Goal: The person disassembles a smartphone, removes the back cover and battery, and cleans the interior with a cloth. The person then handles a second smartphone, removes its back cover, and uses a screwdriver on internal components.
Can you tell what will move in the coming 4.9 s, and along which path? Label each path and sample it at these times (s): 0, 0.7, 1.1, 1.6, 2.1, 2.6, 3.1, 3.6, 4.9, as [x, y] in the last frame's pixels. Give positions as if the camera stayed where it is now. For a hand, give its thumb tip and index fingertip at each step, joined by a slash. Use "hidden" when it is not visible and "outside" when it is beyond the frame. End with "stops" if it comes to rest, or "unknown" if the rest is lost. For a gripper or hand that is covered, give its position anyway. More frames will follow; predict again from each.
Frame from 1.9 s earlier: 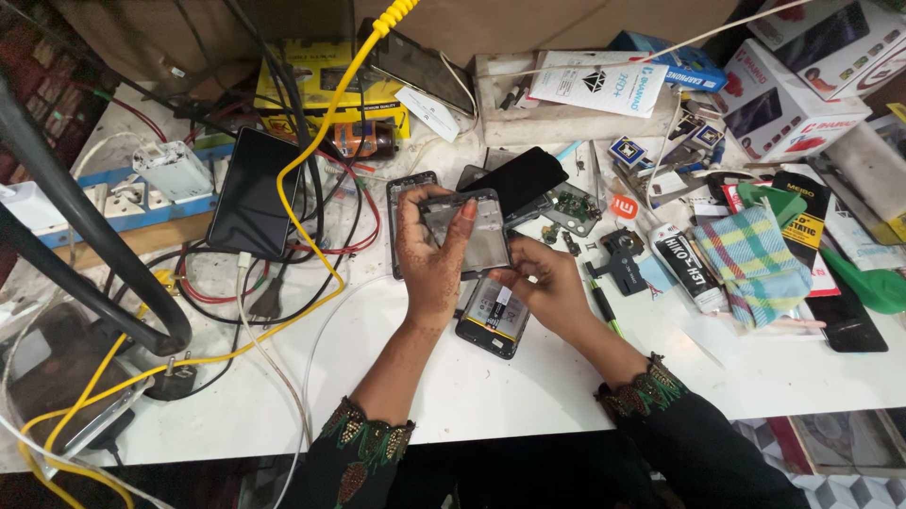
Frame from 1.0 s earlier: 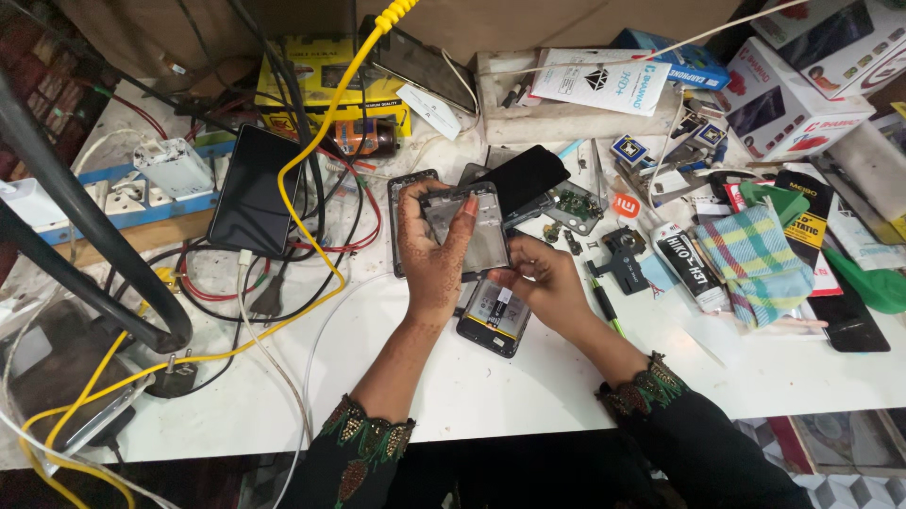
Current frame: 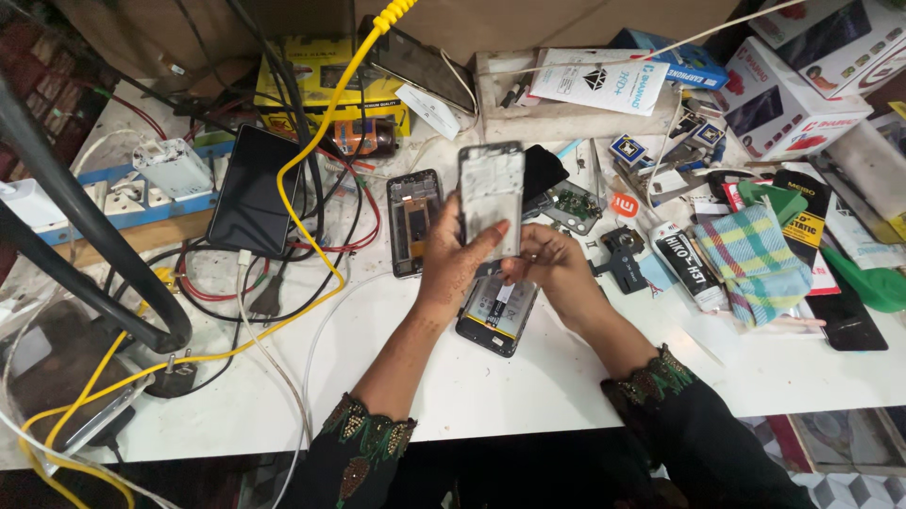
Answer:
phone chassis with silver inner plate: [490, 201] [518, 190] [515, 192] [530, 206] [531, 208] [538, 211] [542, 213] [544, 213] [527, 201]
left hand: [506, 229]/[490, 189] [519, 256]/[504, 190] [519, 258]/[509, 191] [522, 267]/[521, 205] [516, 262]/[517, 205] [524, 271]/[527, 209] [534, 279]/[538, 213] [534, 279]/[535, 209] [484, 229]/[526, 189]
right hand: [508, 268]/[503, 244] [556, 235]/[560, 219] [581, 216]/[575, 207] [581, 171]/[587, 162] [583, 174]/[587, 163] [589, 175]/[598, 167] [595, 174]/[599, 169] [601, 171]/[599, 166] [593, 185]/[569, 154]

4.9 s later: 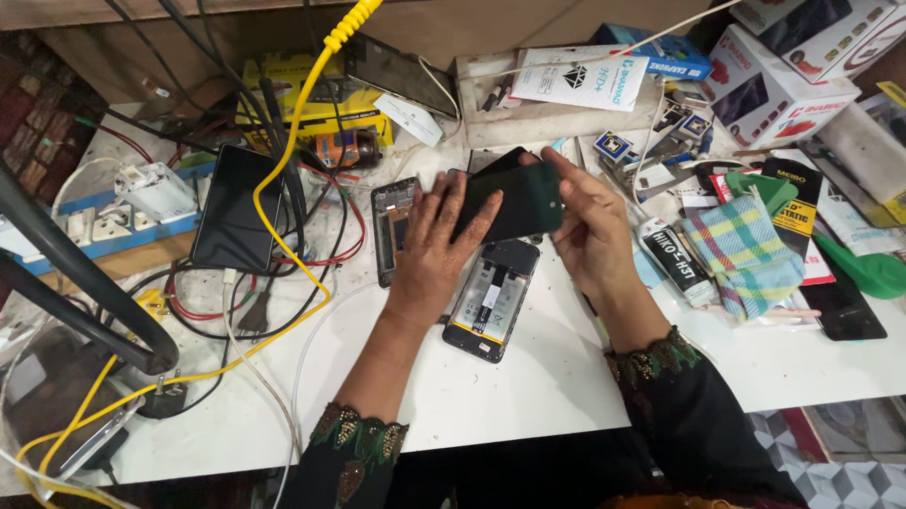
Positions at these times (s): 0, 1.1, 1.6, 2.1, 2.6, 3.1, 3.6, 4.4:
left hand: [463, 233]/[500, 192] [472, 231]/[496, 197] [469, 230]/[494, 197] [473, 230]/[497, 199] [462, 226]/[484, 190] [460, 225]/[481, 189] [457, 222]/[478, 188] [451, 230]/[453, 178]
right hand: [566, 184]/[543, 154] [576, 189]/[566, 170] [575, 188]/[557, 186] [578, 189]/[572, 190] [566, 200]/[548, 176] [556, 206]/[548, 176] [558, 208]/[544, 173] [543, 196]/[534, 163]

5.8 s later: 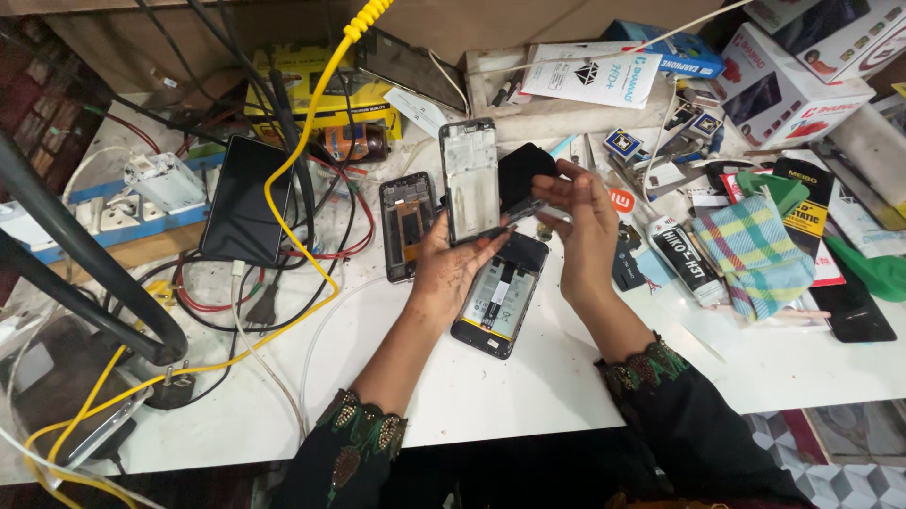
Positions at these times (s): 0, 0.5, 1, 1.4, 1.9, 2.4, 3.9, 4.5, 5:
phone chassis with silver inner plate: [471, 180] [483, 185] [485, 183] [476, 178] [469, 189] [449, 209] [476, 224] stops
green circuit board: [555, 209] [555, 209] [555, 209] [555, 209] [555, 209] [555, 209] [600, 157] [585, 185] [602, 165]
left hand: [485, 246]/[480, 200] [494, 252]/[489, 194] [498, 248]/[492, 192] [494, 237]/[481, 187] [466, 214]/[477, 184] [404, 194]/[454, 174] [435, 204]/[490, 194] stops
right hand: [584, 177]/[560, 166] [547, 199]/[551, 184] [546, 198]/[549, 210] [520, 209]/[538, 196] [502, 237]/[495, 221] [511, 236]/[505, 234] [614, 165]/[604, 142] [612, 182]/[574, 167] [627, 169]/[599, 146]

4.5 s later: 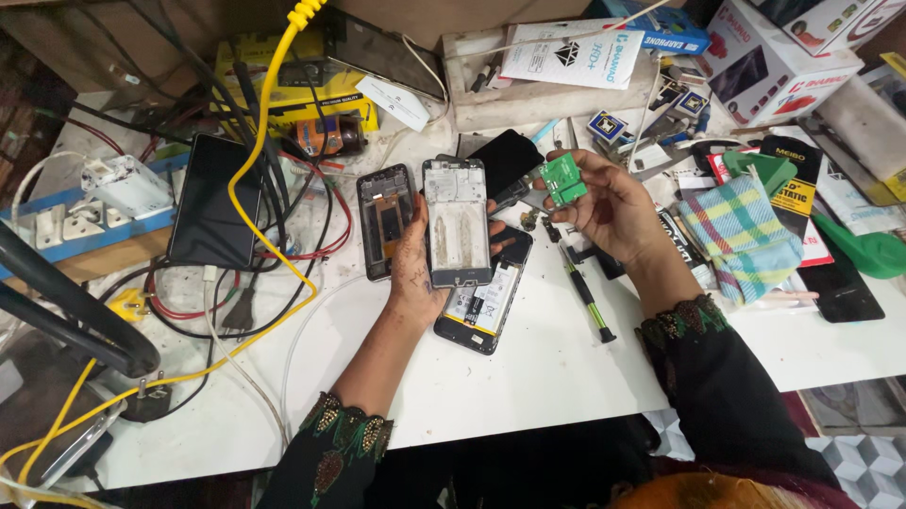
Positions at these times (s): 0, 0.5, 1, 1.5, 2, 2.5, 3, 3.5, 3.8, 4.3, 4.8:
phone chassis with silver inner plate: [457, 221] [456, 220] [452, 221] [450, 220] [453, 220] [452, 220] [452, 220] [420, 211] [388, 202] stops
green circuit board: [562, 180] [579, 158] [566, 190] [547, 203] stops
small black plastic board cover: [609, 260] [609, 260] [609, 260] [609, 260] [609, 260] [608, 254] [629, 174] [602, 196] [600, 202] stops
black display panel: [505, 158] [505, 158] [505, 158] [505, 158] [505, 158] [505, 158] [505, 158] [505, 158] [505, 158] [474, 175] [567, 111]
left hand: [415, 202]/[470, 190] [412, 200]/[469, 189] [409, 201]/[464, 188] [407, 201]/[462, 188] [412, 200]/[465, 189] [414, 200]/[464, 188] [417, 199]/[467, 189] [381, 194]/[429, 175] [347, 192]/[389, 170] [353, 197]/[396, 175] [354, 196]/[392, 172]
right hand: [592, 174]/[553, 160] [607, 160]/[578, 137] [571, 204]/[566, 162] [605, 173]/[593, 156] [642, 175]/[638, 170] [601, 246]/[629, 231] [647, 174]/[657, 158] [615, 195]/[604, 181] [605, 193]/[591, 175] [546, 179]/[527, 154] [641, 140]/[640, 129]

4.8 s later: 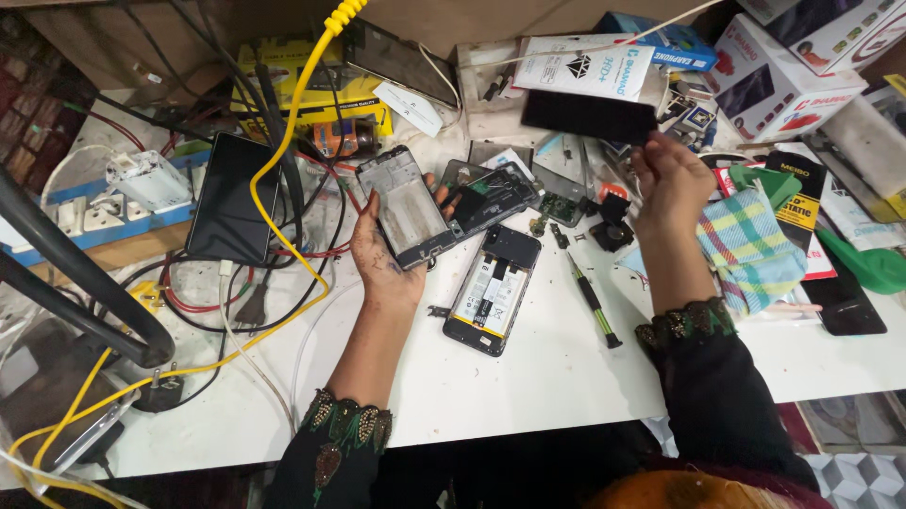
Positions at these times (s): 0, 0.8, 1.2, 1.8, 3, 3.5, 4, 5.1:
phone chassis with silver inner plate: [406, 206] [394, 208] [396, 208] [397, 210] [424, 210] [426, 211] [455, 223] [503, 244]
black display panel: [589, 116] [576, 158] stops
dark smartphone with intact screen: [486, 202] [477, 213] [463, 215] [476, 204] [598, 168] [607, 158] [589, 168] [554, 173]
left hand: [372, 194]/[409, 172] [350, 197]/[389, 169] [350, 198]/[391, 170] [346, 199]/[389, 169] [379, 195]/[424, 172] [385, 194]/[430, 171] [456, 211]/[462, 195] [522, 267]/[523, 256]
right hand: [656, 148]/[654, 137] [507, 234]/[490, 173] [477, 250]/[453, 189] [490, 242]/[470, 177] [593, 153]/[590, 152] [637, 125]/[576, 133] [624, 132]/[561, 136] [596, 138]/[527, 142]

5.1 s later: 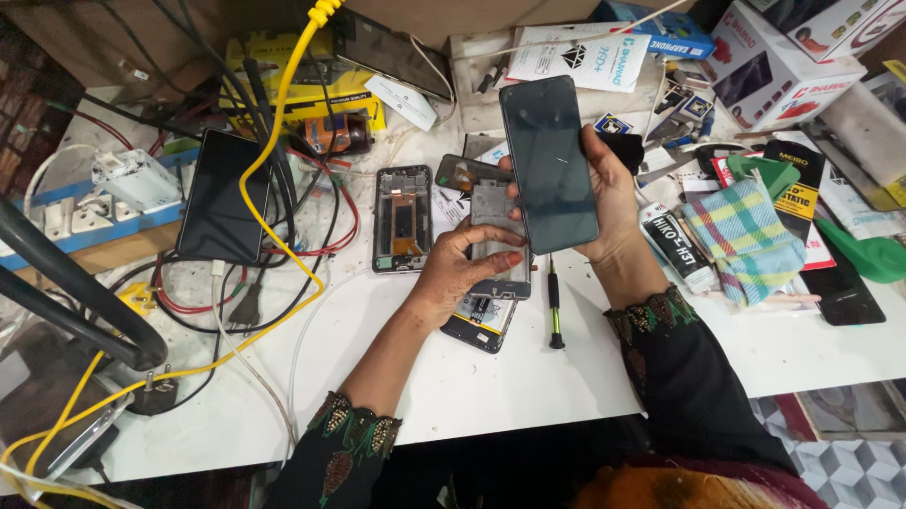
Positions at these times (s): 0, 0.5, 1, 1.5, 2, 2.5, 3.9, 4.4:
phone chassis with silver inner plate: [498, 238] [496, 234] [412, 220] [433, 251] [435, 257] [420, 252] stops
dark smartphone with intact screen: [549, 164] [565, 155] [589, 142] [564, 156] [553, 161] [549, 165] [592, 134] [563, 149]
left hand: [519, 260]/[519, 249] [510, 247]/[508, 246] [406, 194]/[391, 164] [439, 241]/[435, 205] [437, 239]/[426, 207] [524, 275]/[519, 245] [546, 291]/[528, 279] [530, 259]/[512, 260]
right hand: [591, 128]/[521, 134] [611, 120]/[540, 119] [634, 112]/[565, 106] [606, 123]/[537, 122] [598, 128]/[529, 128] [597, 132]/[524, 136] [645, 106]/[570, 100] [614, 116]/[537, 120]

